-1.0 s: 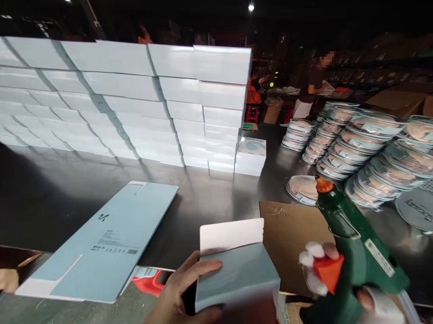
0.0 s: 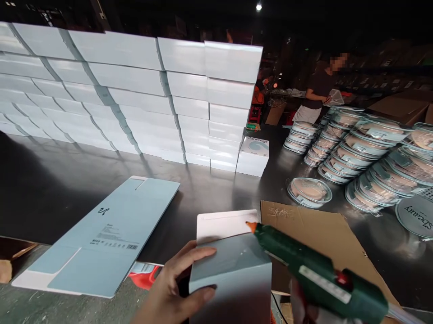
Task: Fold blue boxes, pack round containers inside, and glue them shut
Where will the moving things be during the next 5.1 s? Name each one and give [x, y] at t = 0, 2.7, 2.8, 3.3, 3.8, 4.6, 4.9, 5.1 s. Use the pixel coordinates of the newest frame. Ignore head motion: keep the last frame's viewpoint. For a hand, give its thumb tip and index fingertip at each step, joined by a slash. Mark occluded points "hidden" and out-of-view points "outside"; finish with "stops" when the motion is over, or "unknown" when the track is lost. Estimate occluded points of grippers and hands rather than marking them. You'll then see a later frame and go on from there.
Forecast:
green hot glue gun: hidden hidden hidden [310, 239] [310, 239] [341, 231] [295, 236] [271, 238]
light blue box: [230, 274] [238, 248] [241, 249] [225, 236] [226, 237] [231, 227] [240, 229] [243, 230]
round clear-lidded container: [310, 192] hidden [254, 218] [230, 224] hidden hidden hidden hidden
left hand: [209, 283]/[213, 252] [199, 276]/[220, 216] [203, 273]/[220, 216] [193, 257]/[211, 229] [195, 228]/[190, 215] [218, 235]/[221, 211] [234, 232]/[233, 207] [240, 236]/[238, 209]

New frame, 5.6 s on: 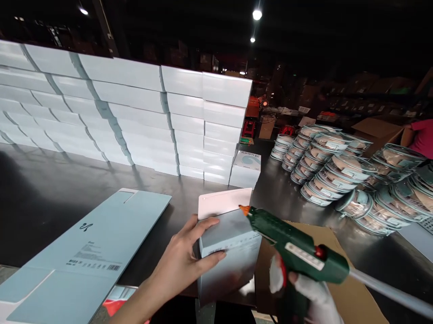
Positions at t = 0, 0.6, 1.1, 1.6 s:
light blue box: [229, 248] [230, 249] [226, 250] [252, 246]
left hand: [217, 247]/[219, 222] [209, 266]/[220, 235] [212, 264]/[221, 259] [202, 232]/[205, 208]
right hand: [290, 263]/[277, 260] [287, 253]/[295, 222] [244, 272]/[232, 261] [276, 264]/[263, 235]

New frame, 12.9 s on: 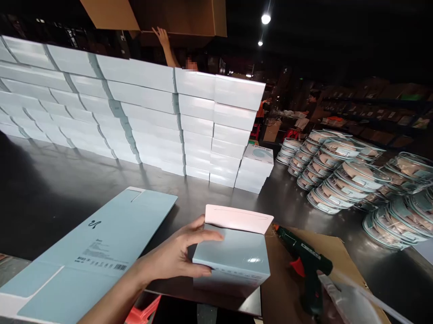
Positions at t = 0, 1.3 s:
light blue box: [233, 252] [293, 220]
left hand: [210, 270]/[224, 241] [203, 238]/[200, 204]
right hand: [317, 258]/[315, 268] [289, 251]/[308, 217]

